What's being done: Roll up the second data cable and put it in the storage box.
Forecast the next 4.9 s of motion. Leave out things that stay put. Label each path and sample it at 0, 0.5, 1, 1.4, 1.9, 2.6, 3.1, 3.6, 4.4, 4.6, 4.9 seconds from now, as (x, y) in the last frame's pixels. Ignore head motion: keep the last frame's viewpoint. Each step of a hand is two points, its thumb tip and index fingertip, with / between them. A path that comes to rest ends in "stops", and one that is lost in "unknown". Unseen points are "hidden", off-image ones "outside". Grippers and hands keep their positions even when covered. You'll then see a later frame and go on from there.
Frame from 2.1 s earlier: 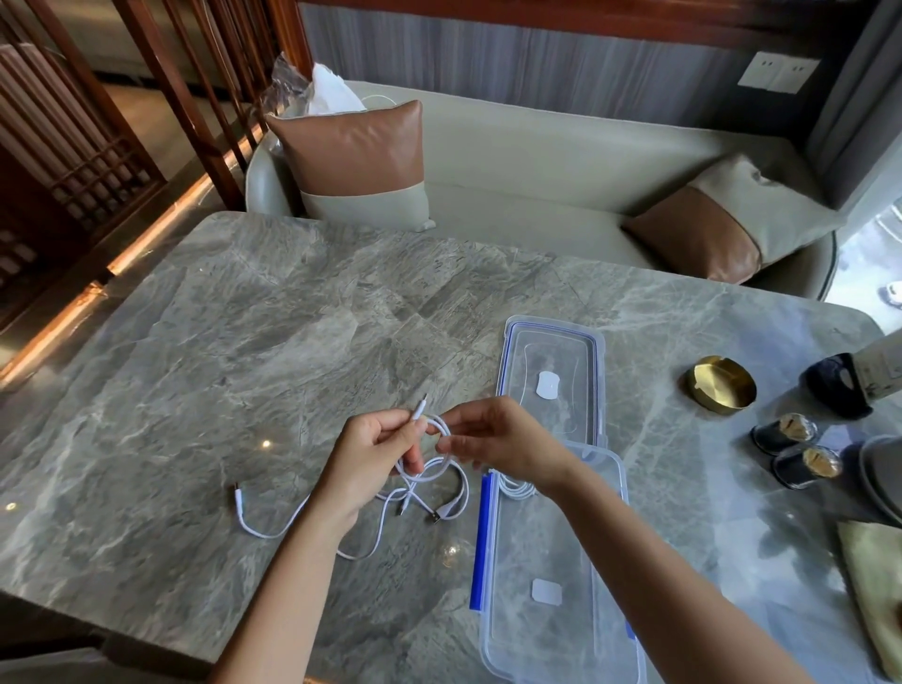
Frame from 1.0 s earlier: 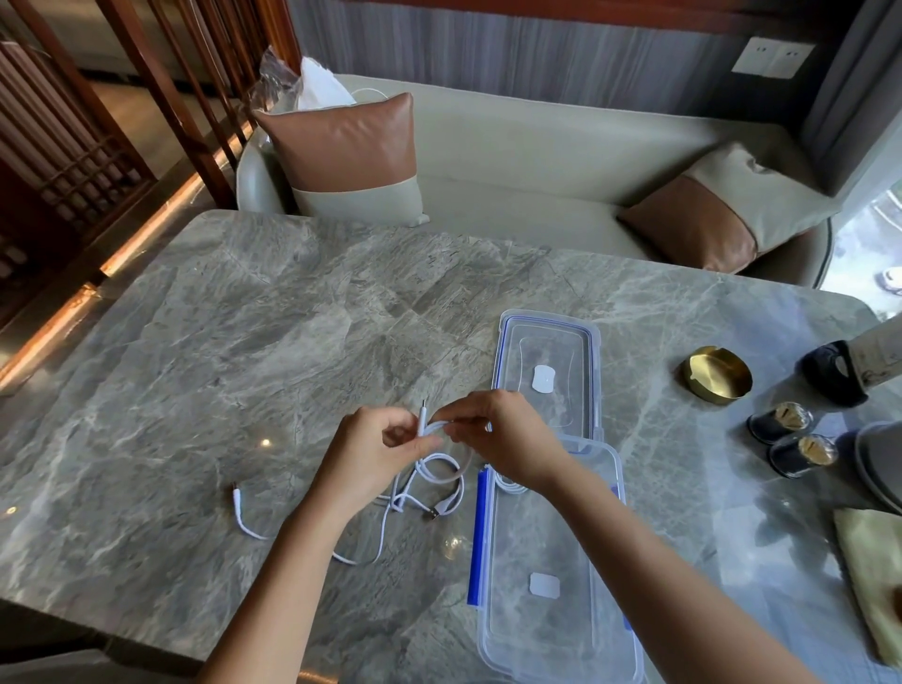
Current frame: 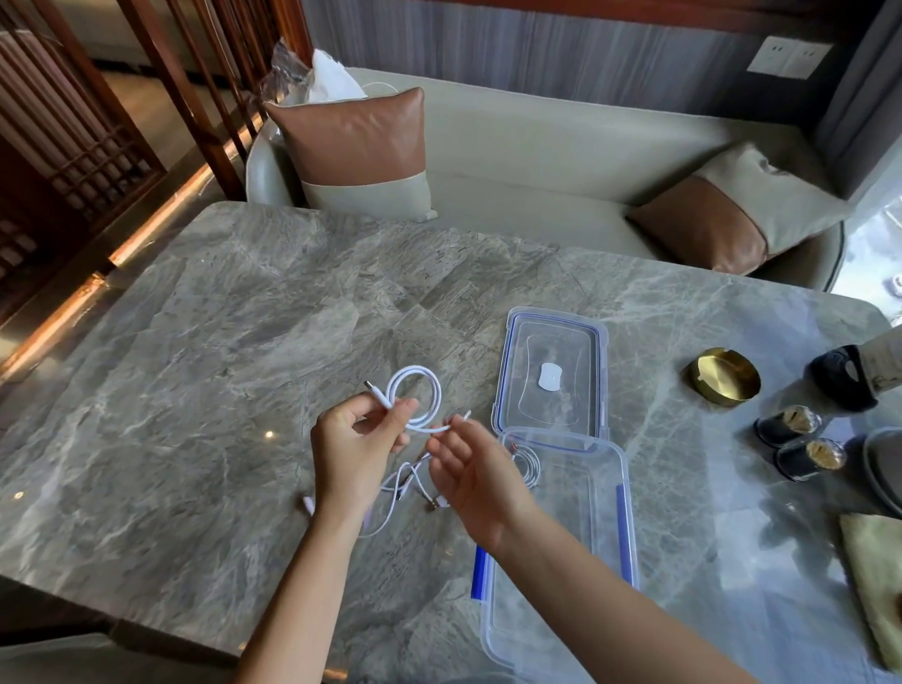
white data cable: (414, 399) (431, 428) (438, 432) (445, 423) (449, 420) (426, 402) (432, 405) (434, 407) (459, 426) (460, 416) (456, 411)
left hand: (410, 398)/(405, 417) (435, 432)/(422, 439) (439, 438)/(424, 357) (439, 423)/(399, 437) (434, 414)/(432, 425) (413, 405)/(422, 413) (419, 413)/(427, 420) (421, 415)/(420, 433) (457, 444)/(443, 404) (452, 429)/(447, 420) (444, 410)/(450, 412)
right hand: (449, 417)/(445, 424) (452, 430)/(432, 411) (454, 435)/(436, 423) (461, 424)/(443, 402) (466, 423)/(455, 387) (469, 395)/(473, 396) (468, 389)/(456, 377) (454, 401)/(448, 402) (477, 405)/(470, 418) (480, 397)/(458, 402) (474, 393)/(455, 381)

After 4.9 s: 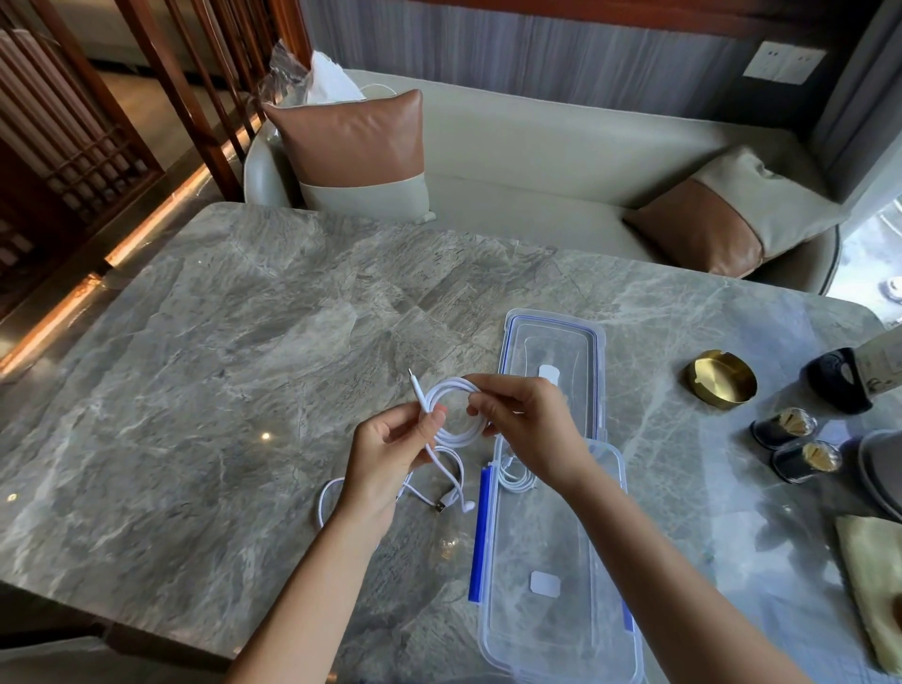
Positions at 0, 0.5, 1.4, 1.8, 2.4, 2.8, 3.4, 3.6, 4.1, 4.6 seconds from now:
white data cable: (454, 413) (465, 403) (422, 379) (436, 391) (441, 392) (467, 425) (472, 435) (466, 429) (455, 437) (556, 483)
left hand: (441, 412)/(448, 414) (456, 409)/(463, 405) (413, 385)/(421, 388) (423, 396)/(429, 403) (429, 399)/(432, 400) (451, 423)/(458, 421) (459, 441)/(466, 441) (451, 433)/(457, 433) (446, 423)/(445, 413) (536, 485)/(540, 479)
right hand: (472, 395)/(453, 383) (482, 388)/(471, 375) (472, 384)/(444, 389) (486, 371)/(461, 367) (472, 391)/(465, 420) (492, 391)/(446, 437) (492, 391)/(482, 396) (492, 383)/(472, 380) (468, 422)/(465, 433) (564, 474)/(554, 458)

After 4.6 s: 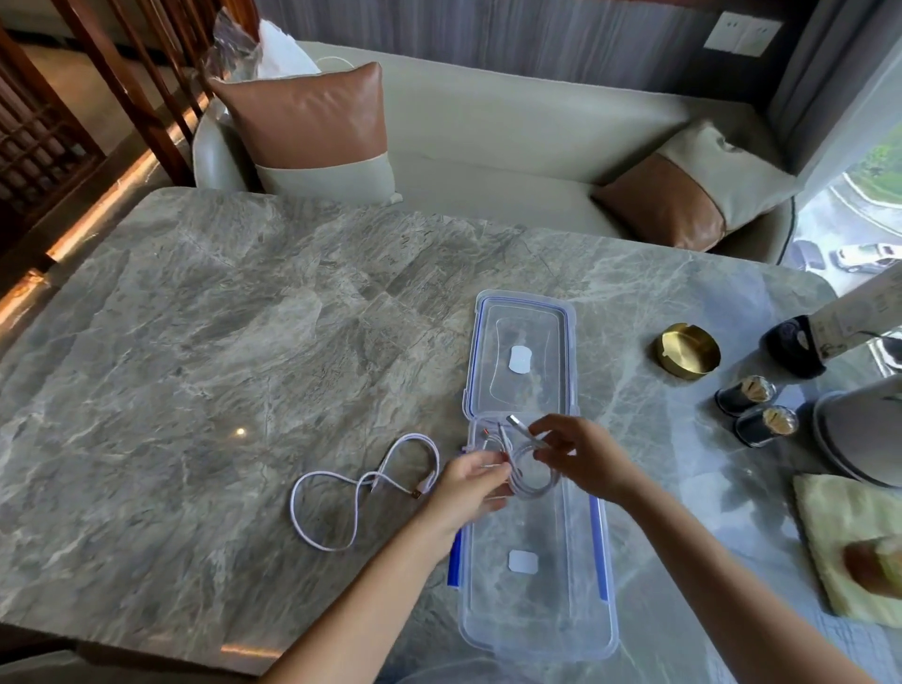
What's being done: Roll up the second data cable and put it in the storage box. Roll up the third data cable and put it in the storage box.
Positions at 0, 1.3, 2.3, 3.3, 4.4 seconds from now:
white data cable: (365, 488) (365, 488) (362, 489) (342, 483) (322, 468)
left hand: (510, 468)/(514, 461) (541, 473)/(543, 463) (383, 463)/(385, 454) (376, 426)/(377, 425) (340, 394)/(345, 395)
right hand: (538, 455)/(528, 439) (551, 461)/(536, 445) (403, 438)/(405, 421) (389, 431)/(378, 428) (370, 398)/(369, 398)

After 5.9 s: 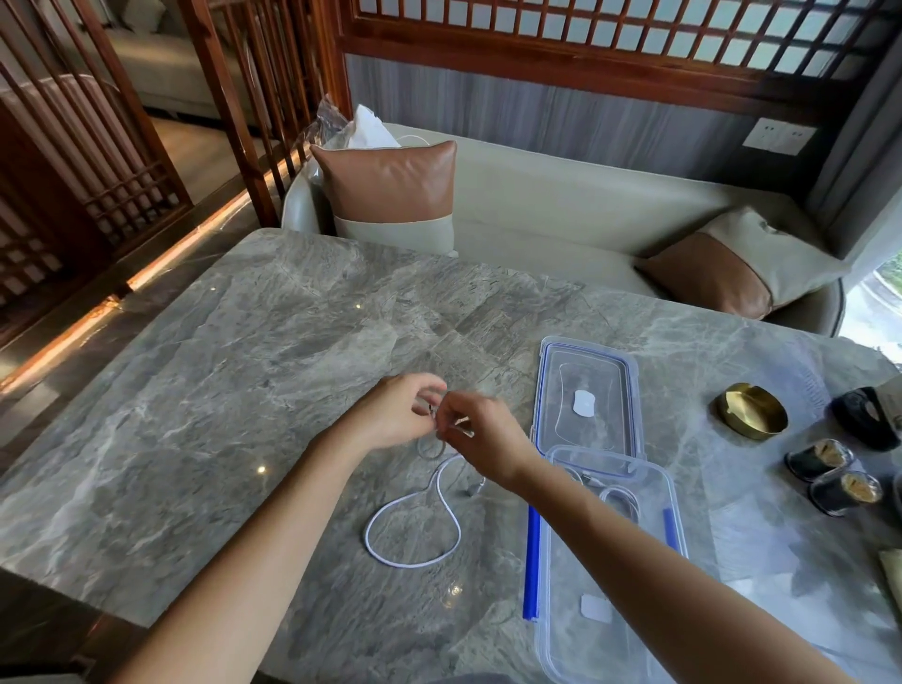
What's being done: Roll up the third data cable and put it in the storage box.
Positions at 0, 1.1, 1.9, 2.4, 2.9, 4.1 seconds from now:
white data cable: (433, 477) (445, 467) (435, 473) (450, 407) (450, 402) (455, 418)
left hand: (439, 419)/(452, 396) (438, 430)/(448, 421) (443, 436)/(448, 456) (430, 382)/(446, 383) (442, 392)/(456, 385) (433, 400)/(443, 419)
right hand: (445, 431)/(443, 430) (458, 426)/(456, 420) (442, 439)/(438, 430) (450, 393)/(445, 398) (450, 392)/(436, 389) (464, 390)/(449, 410)

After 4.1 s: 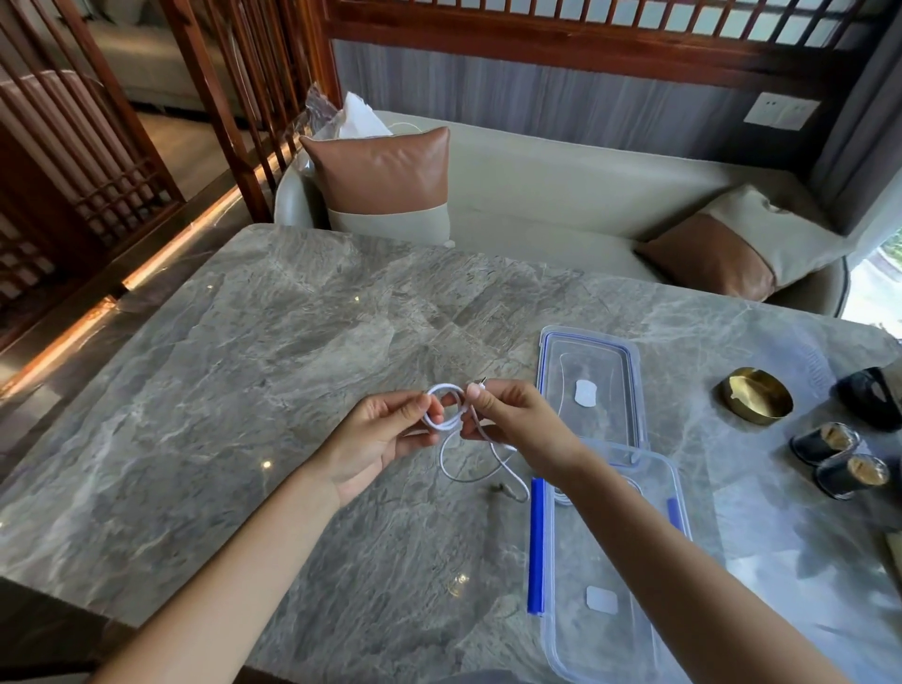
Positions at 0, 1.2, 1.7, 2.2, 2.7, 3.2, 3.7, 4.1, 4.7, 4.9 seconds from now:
white data cable: (452, 417) (453, 415) (452, 454) (457, 411) (457, 432) (451, 416) (457, 428) (459, 461) (458, 429) (459, 451)
left hand: (430, 399)/(440, 418) (436, 396)/(452, 409) (433, 389)/(458, 449) (440, 391)/(455, 411) (442, 397)/(463, 428) (434, 400)/(440, 422) (436, 424)/(450, 438) (470, 418)/(460, 456) (440, 394)/(450, 429) (462, 404)/(464, 452)
right hand: (461, 388)/(446, 409) (457, 406)/(451, 406) (451, 434)/(452, 441) (460, 393)/(455, 396) (460, 407)/(465, 429) (463, 406)/(462, 424) (472, 399)/(470, 422) (461, 423)/(463, 443) (466, 408)/(473, 440) (465, 427)/(461, 452)

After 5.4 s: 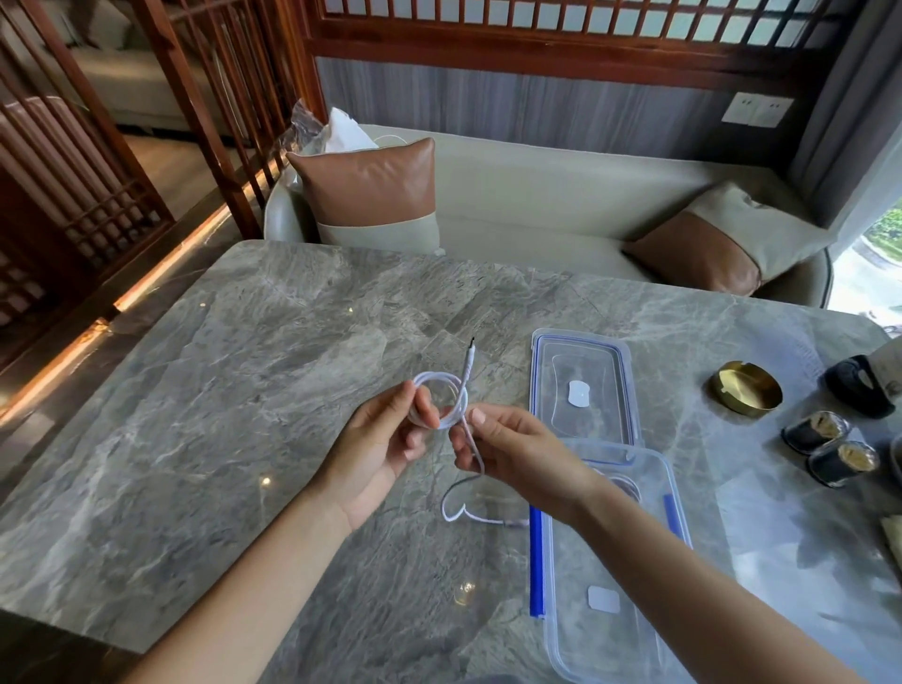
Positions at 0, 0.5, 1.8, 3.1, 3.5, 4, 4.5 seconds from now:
white data cable: (443, 406) (448, 459) (450, 450) (434, 412) (431, 442) (448, 434) (444, 421)
left hand: (412, 382)/(429, 405) (448, 413)/(464, 458) (434, 411)/(435, 450) (403, 389)/(420, 419) (418, 396)/(454, 438) (426, 397)/(416, 432) (416, 406)/(431, 434)
right hand: (461, 411)/(452, 438) (462, 441)/(469, 460) (449, 428)/(458, 442) (451, 418)/(439, 423) (450, 434)/(453, 451) (470, 432)/(448, 440) (453, 426)/(446, 441)

